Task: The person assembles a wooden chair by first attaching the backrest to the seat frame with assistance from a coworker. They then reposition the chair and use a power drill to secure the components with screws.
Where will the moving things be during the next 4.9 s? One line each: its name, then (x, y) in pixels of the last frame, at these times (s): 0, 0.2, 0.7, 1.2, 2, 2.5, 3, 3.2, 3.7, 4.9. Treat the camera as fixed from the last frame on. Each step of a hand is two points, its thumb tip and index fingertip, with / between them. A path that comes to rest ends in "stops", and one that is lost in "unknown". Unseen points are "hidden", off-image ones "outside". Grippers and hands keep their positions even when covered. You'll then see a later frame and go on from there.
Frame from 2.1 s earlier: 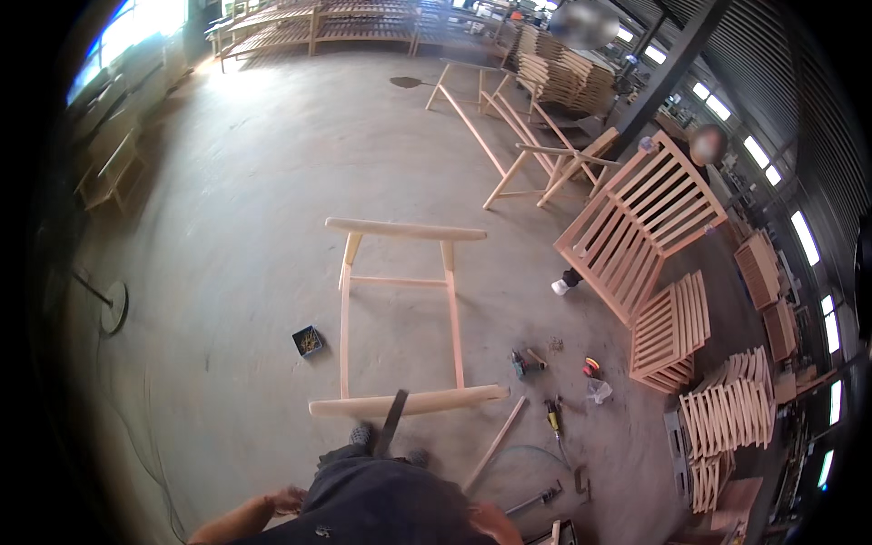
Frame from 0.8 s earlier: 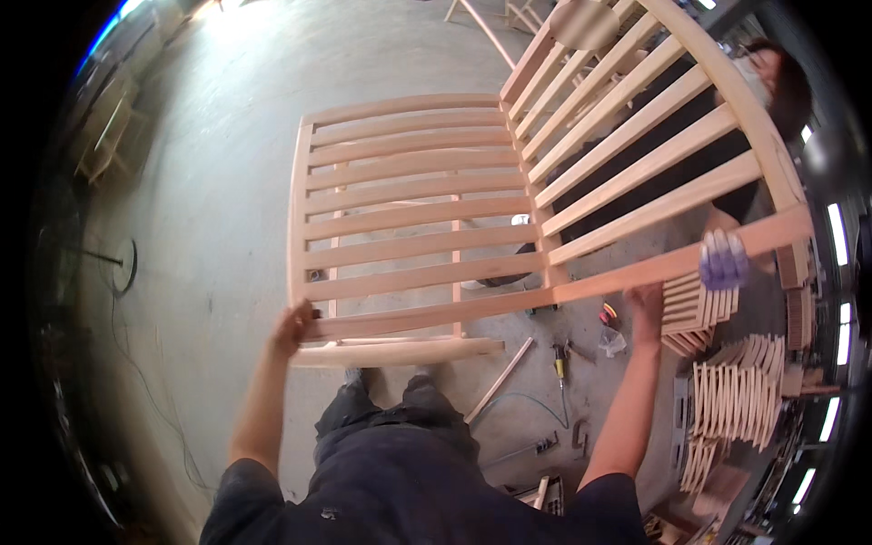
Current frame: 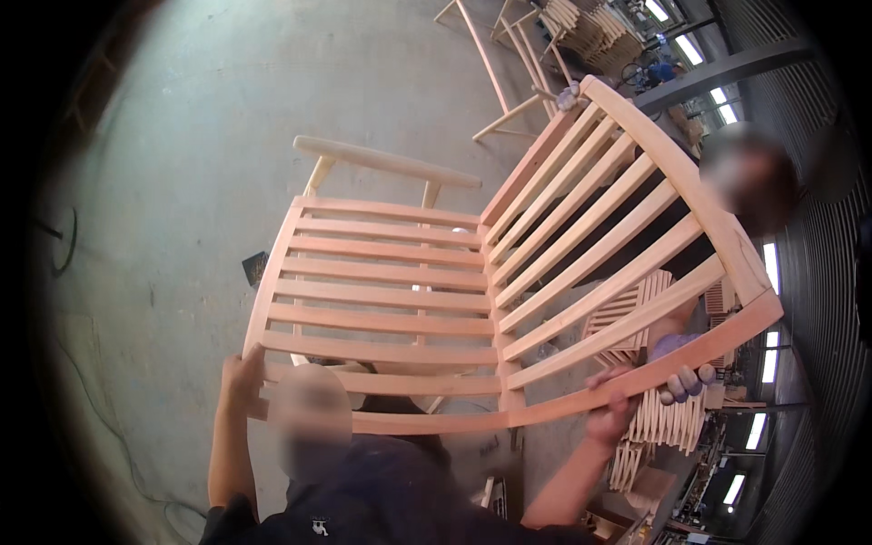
slatted wooden chair seat and backrest assembly: (496, 302) (490, 310) (490, 336) (494, 336) (513, 242) (506, 244) (500, 240) (489, 237) (491, 248) (570, 250)
left hand: (260, 346)/(263, 367) (251, 345)/(252, 363) (259, 350)/(259, 364) (260, 359)/(263, 374) (244, 351)/(243, 368) (257, 365)/(253, 372) (280, 361)/(270, 366) (259, 367)/(252, 371) (249, 370)/(241, 376) (359, 489)/(329, 464)
right hand: (617, 390)/(617, 376) (637, 358)/(639, 351) (647, 337)/(651, 330) (646, 328)/(644, 326) (618, 341)/(611, 338) (612, 343)/(612, 340) (598, 372)/(594, 368) (582, 380)/(577, 377) (579, 396)/(574, 395) (640, 355)/(636, 363)

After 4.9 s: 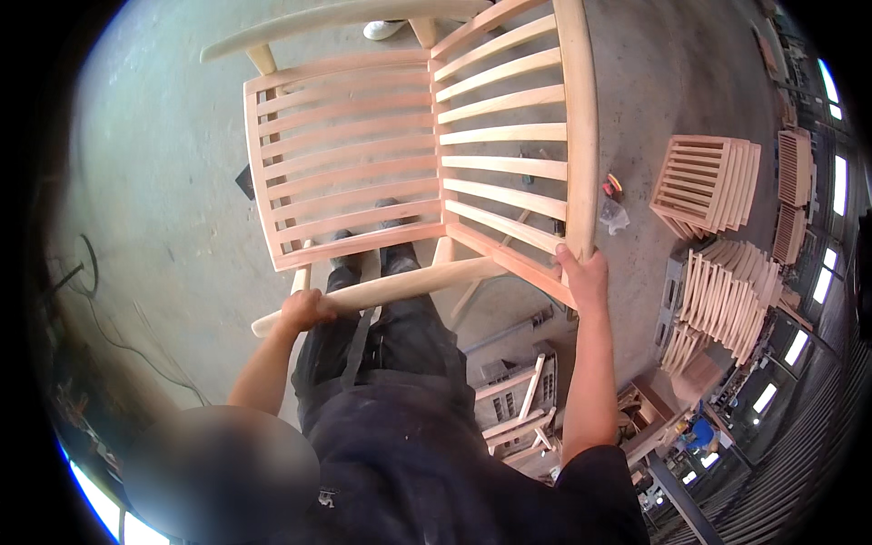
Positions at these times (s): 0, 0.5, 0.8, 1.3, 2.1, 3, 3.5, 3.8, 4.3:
slatted wooden chair seat and backrest assembly: (440, 147) (438, 131) (438, 130) (437, 128) (444, 144) (443, 136) (437, 137) (442, 139) (437, 133)
left hand: (333, 319)/(318, 303) (336, 318)/(321, 300) (336, 318)/(322, 302) (334, 319)/(320, 302) (332, 319)/(319, 302) (336, 299)/(323, 296) (412, 235)/(409, 246) (440, 232)/(444, 240) (433, 238)/(435, 242)
right hand: (563, 247)/(564, 252) (561, 247)/(564, 251) (562, 248)/(567, 247) (564, 246)/(571, 247) (559, 243)/(567, 247) (558, 246)/(567, 247) (568, 259)/(577, 255) (578, 281)/(590, 265) (571, 271)/(584, 259)

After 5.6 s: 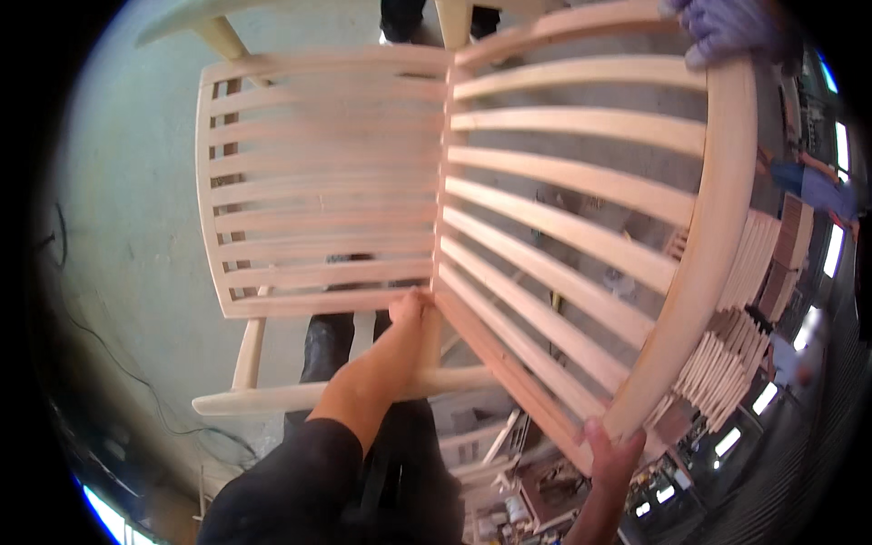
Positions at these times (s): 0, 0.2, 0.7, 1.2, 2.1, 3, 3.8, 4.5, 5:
slatted wooden chair seat and backrest assembly: (443, 174) (444, 181) (444, 184) (431, 177) (452, 191) (438, 179) (445, 195) (441, 156) (441, 160)
left hand: (413, 290)/(414, 293) (414, 287)/(414, 291) (417, 286)/(418, 292) (408, 281)/(413, 280) (415, 292)/(414, 292) (414, 286)/(417, 290) (411, 290)/(399, 289) (360, 402)/(346, 388) (348, 394)/(344, 387)
right hand: (591, 422)/(605, 401) (593, 421)/(608, 400) (656, 423)/(632, 398) (628, 415)/(600, 380) (604, 417)/(571, 386) (639, 419)/(618, 382) (626, 424)/(623, 377) (596, 389)/(606, 384) (596, 392)/(605, 393)

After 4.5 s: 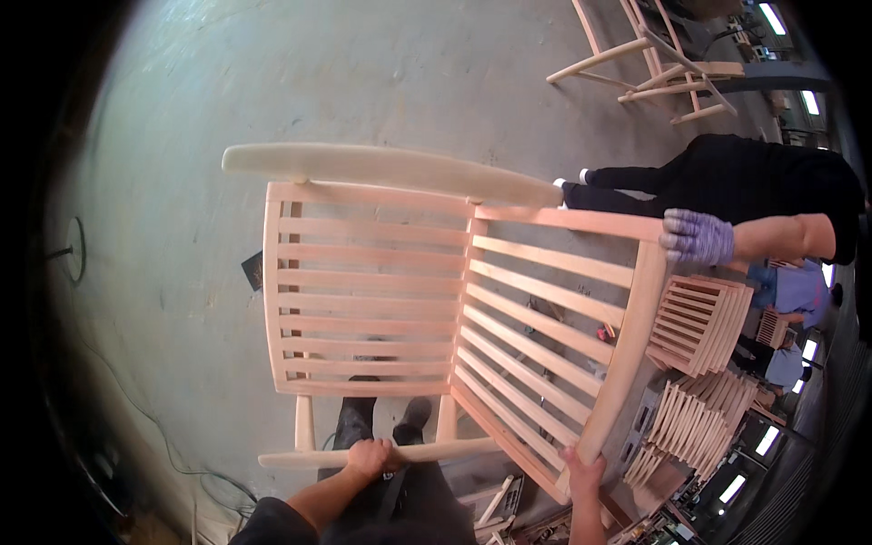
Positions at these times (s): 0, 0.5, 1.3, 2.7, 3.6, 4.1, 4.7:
slatted wooden chair seat and backrest assembly: (463, 293) (464, 296) (471, 324) (460, 299) stops
left hand: (393, 463)/(381, 451) (384, 456)/(381, 451) (410, 391)/(409, 378) (448, 388)/(443, 383) (421, 389)/(439, 369) (422, 388)/(442, 370) (423, 388)/(435, 376)
right hand: (566, 449)/(574, 447) (565, 451)/(573, 452) (595, 452)/(579, 433) (449, 405)/(459, 393) (449, 396)/(454, 385) stops

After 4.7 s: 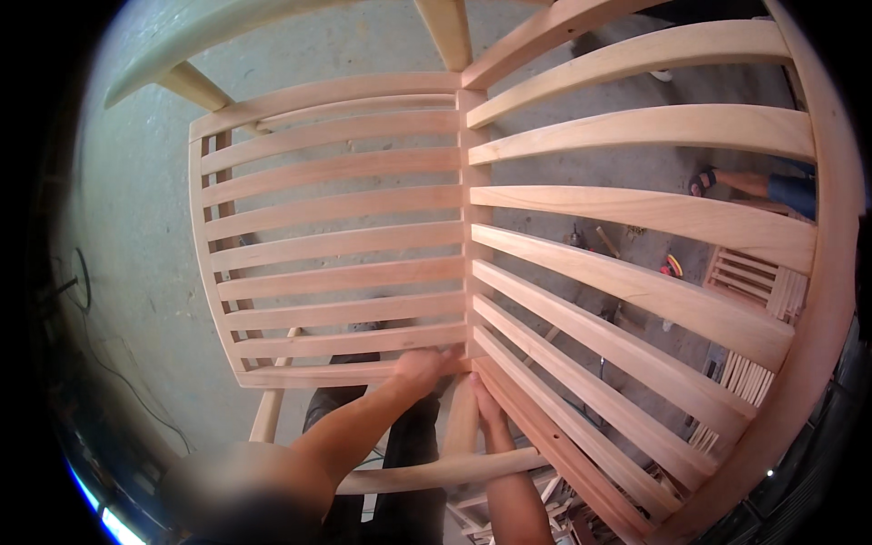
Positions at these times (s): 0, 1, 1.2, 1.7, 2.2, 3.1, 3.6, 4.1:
slatted wooden chair seat and backrest assembly: (470, 229) (463, 267) (466, 266) (467, 271) (464, 271) (475, 235) (473, 222) (483, 233)
left hand: (437, 369)/(452, 351) (427, 371)/(454, 347) (428, 371)/(455, 348) (430, 369)/(458, 346) (430, 366)/(457, 346) (330, 385)/(329, 364) (249, 340)/(239, 330) (246, 337)/(247, 325)
right hand: (475, 376)/(484, 362) (469, 379)/(473, 366) (469, 379)/(475, 365) (470, 376)/(481, 358) (469, 378)/(478, 362) (475, 398)/(480, 366) (474, 388)/(479, 365) (486, 375)/(493, 359)

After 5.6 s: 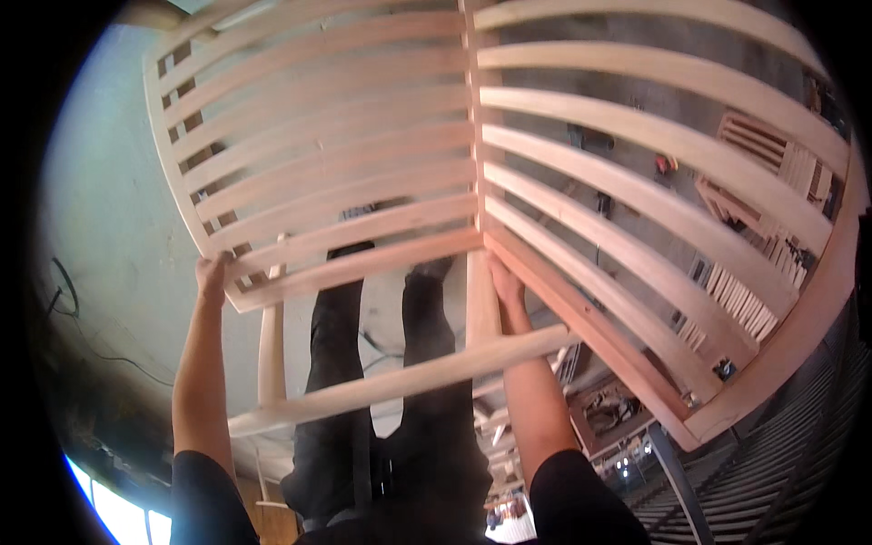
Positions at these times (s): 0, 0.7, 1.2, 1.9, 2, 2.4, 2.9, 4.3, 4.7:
slatted wooden chair seat and backrest assembly: (477, 112) (480, 114) (478, 114) (470, 92) (466, 97) (499, 87) (492, 91) (478, 108) (485, 96)
left hand: (226, 258)/(227, 250) (225, 252)/(226, 244) (224, 253)/(223, 245) (229, 254)/(227, 252) (225, 261)/(212, 263) (321, 273)/(283, 248) (392, 240)/(389, 245) (393, 237)/(396, 239) (408, 241)/(409, 242)
right hand: (488, 256)/(491, 243) (488, 256)/(493, 242) (487, 260)/(491, 244) (496, 274)/(502, 259) (533, 293)/(532, 283) (698, 410)/(687, 353) (679, 405)/(681, 380) (681, 407)/(691, 374) (680, 413)/(691, 381)

